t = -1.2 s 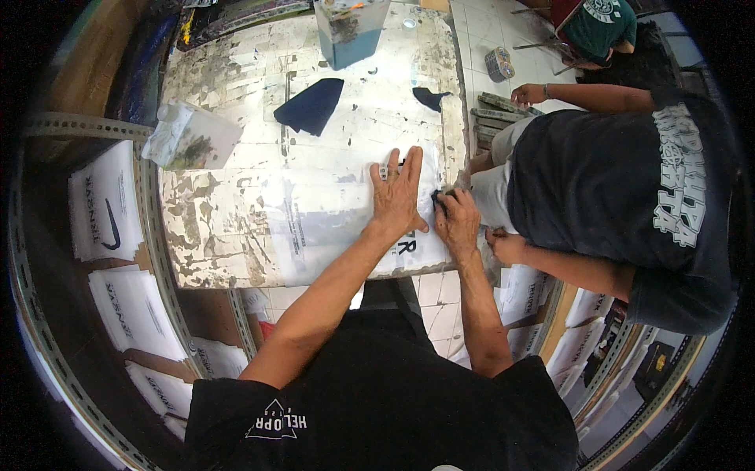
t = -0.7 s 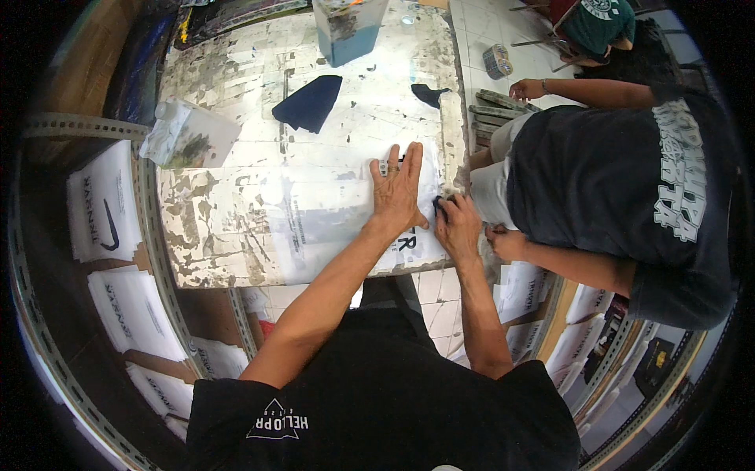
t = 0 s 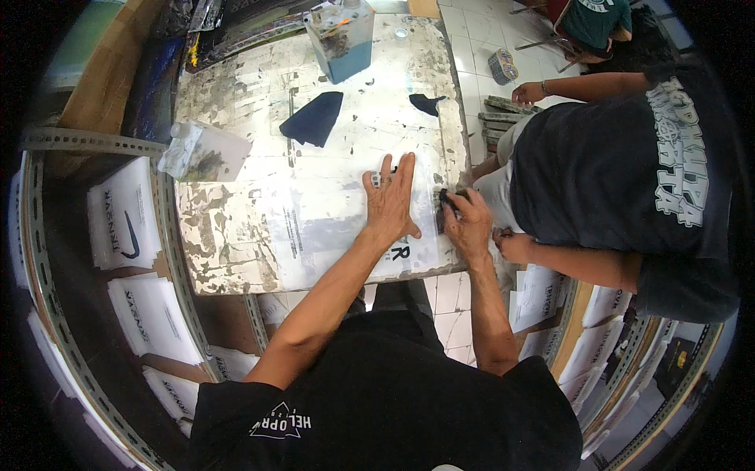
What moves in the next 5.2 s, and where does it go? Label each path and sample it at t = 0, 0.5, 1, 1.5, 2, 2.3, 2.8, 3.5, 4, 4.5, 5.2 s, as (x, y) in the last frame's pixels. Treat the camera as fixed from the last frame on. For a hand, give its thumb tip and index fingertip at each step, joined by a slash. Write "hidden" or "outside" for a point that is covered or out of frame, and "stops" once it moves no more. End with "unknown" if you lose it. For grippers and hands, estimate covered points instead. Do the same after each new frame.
small dark wiping cloth: (446, 198) (423, 178) (433, 184) (427, 222) (470, 365) (431, 391) (433, 403) hidden hidden (418, 423) hidden
white plastic bag printed TRNOVR: (537, 297) (537, 297) (537, 297) (537, 297) (537, 297) (537, 297) (537, 297) (537, 297) (527, 304) (555, 344) (551, 393)
left hand: (417, 237)/(408, 156) (416, 236)/(406, 157) (417, 234)/(406, 154) (416, 236)/(404, 154) (334, 149)/(315, 113) (352, 274)/(358, 262) (458, 343)/(463, 339) (503, 287)/(491, 278) (514, 295)/(511, 291) (549, 316)/(550, 303) (547, 368)/(552, 344)
right hand: (447, 208)/(449, 197) (427, 182)/(426, 175) (435, 193)/(434, 183) (431, 229)/(428, 221) (465, 361)/(469, 363) (429, 390)/(430, 389) (429, 400)/(429, 400) (298, 410)/(300, 407) (315, 423)/(310, 421) (417, 421)/(417, 420) (484, 374)/(483, 373)

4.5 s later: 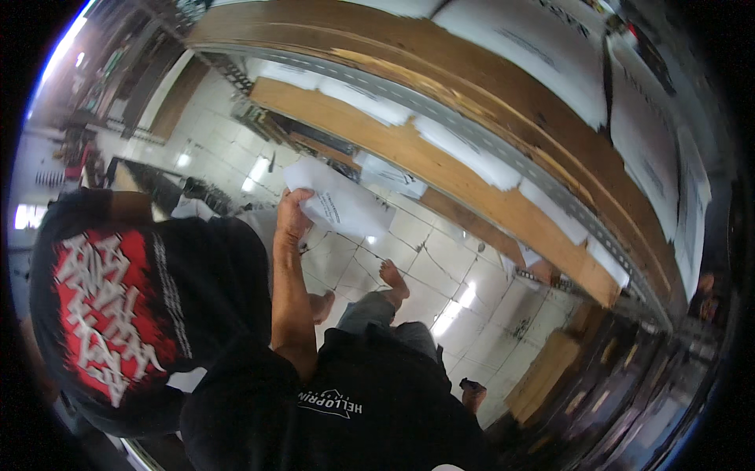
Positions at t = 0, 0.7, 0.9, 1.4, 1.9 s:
white plastic bag printed TRNOVR: (337, 200) (176, 286) (162, 295) (138, 282) (115, 260)
left hand: (308, 194)/(309, 183) (147, 280)/(147, 264) (131, 299)/(128, 286) (118, 281)/(114, 279) (140, 258)/(134, 241)
right hand: (465, 385)/(465, 383) (480, 277)/(479, 276) (464, 252)/(464, 252) (416, 225)/(416, 224) (369, 195)/(371, 193)

